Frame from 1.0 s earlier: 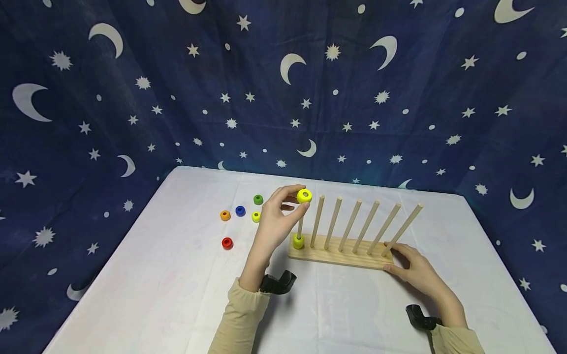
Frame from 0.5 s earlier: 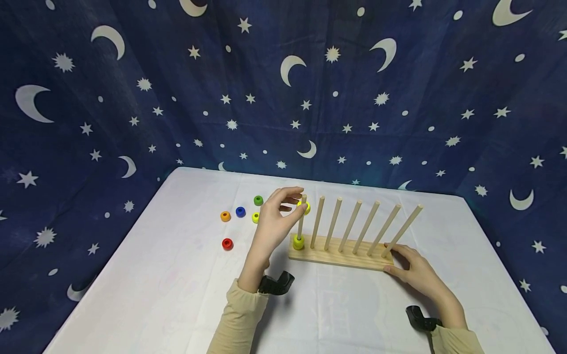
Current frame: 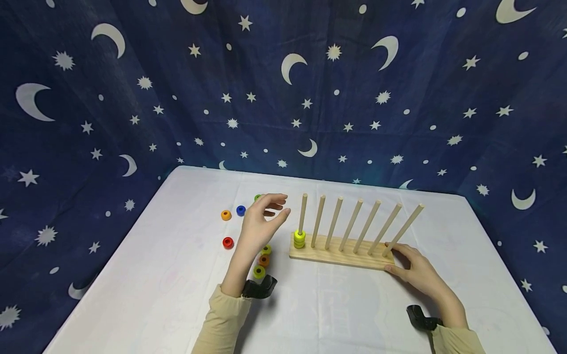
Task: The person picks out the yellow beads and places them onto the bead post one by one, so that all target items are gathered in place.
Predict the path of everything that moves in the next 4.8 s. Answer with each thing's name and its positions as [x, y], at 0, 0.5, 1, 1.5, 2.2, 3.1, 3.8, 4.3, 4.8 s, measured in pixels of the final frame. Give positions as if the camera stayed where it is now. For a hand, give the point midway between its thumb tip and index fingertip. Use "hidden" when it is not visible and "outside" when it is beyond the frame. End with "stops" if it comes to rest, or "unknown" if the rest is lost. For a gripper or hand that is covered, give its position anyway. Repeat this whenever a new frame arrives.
left hand: [290, 204] [280, 215] [274, 226] [269, 236] [264, 247] [266, 251] [267, 253] [267, 252] [266, 248]

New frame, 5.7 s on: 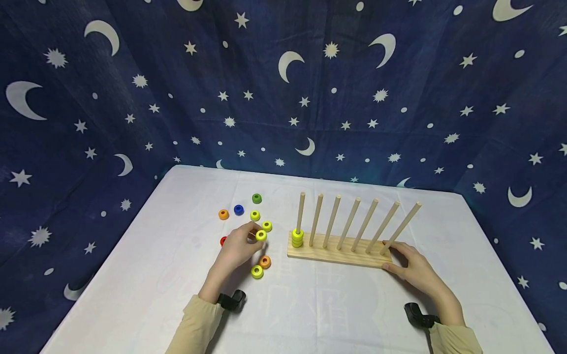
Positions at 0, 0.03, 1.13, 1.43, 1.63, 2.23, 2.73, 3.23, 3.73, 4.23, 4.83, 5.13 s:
yellow bead: [261, 235] [261, 235] [273, 220] [275, 214] [277, 211] [282, 204] [286, 194] [290, 189] [297, 187] [301, 189] [302, 194] [302, 197]
left hand: [265, 239] [264, 238] [275, 222] [278, 217] [279, 213] [286, 204] [290, 196] [294, 191] [301, 189] [306, 191] [306, 195] [306, 197]

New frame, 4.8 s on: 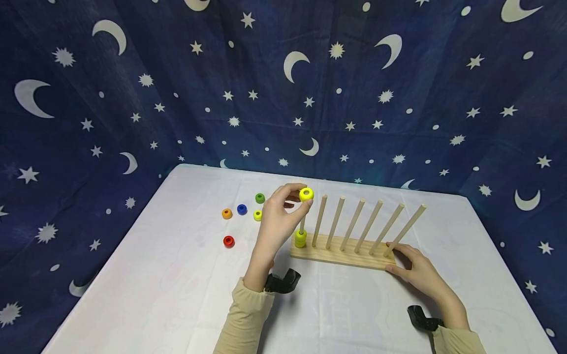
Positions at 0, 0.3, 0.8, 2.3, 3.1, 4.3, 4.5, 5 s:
yellow bead: [306, 195] [305, 197] [305, 205] [302, 230] stops
left hand: [311, 195] [310, 198] [308, 198] [273, 220] [260, 244] [263, 274] stops

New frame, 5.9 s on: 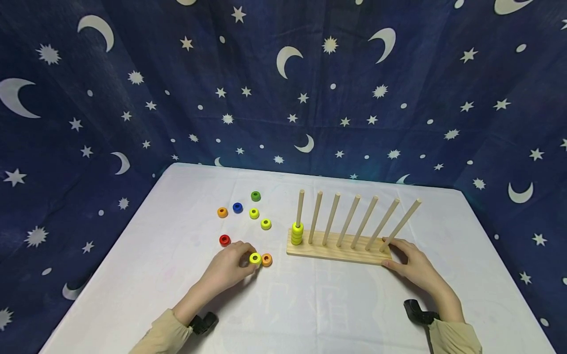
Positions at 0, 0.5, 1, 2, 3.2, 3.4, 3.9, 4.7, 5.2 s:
yellow bead: [255, 259] [254, 246] [256, 237] [271, 217] [288, 194] [288, 194] [291, 187] [299, 187] [302, 190]
left hand: [257, 264] [256, 251] [259, 240] [274, 219] [290, 196] [291, 195] [295, 189] [302, 188] [306, 191]

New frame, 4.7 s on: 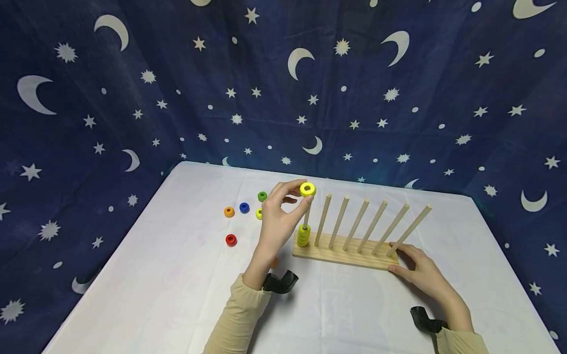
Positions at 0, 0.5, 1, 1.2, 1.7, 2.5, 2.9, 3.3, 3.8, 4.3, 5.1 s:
yellow bead: [307, 189] [310, 192] [310, 193] [309, 194] [305, 225] stops
left hand: [311, 190] [315, 193] [315, 195] [314, 195] [311, 194] [290, 190] [280, 191] [273, 195] [264, 202] [263, 207] [263, 212]

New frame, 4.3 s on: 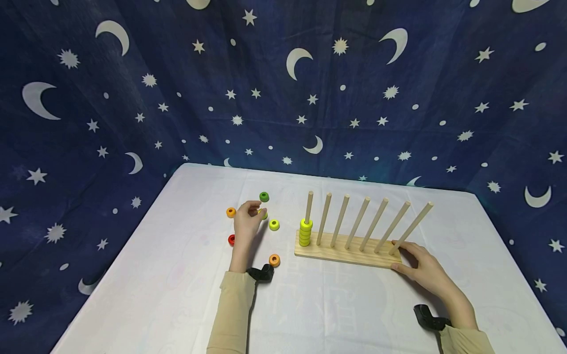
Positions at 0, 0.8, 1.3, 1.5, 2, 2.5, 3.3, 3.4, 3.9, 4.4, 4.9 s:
yellow bead: [264, 214] [262, 213] [263, 213] [263, 214] [262, 213] [261, 209] [261, 201] [261, 200] [265, 193] [271, 189] [272, 188]
left hand: [264, 207] [264, 212] [264, 213] [265, 213] [264, 214] [263, 210] [264, 202] [264, 200] [269, 193] [276, 190] [278, 188]

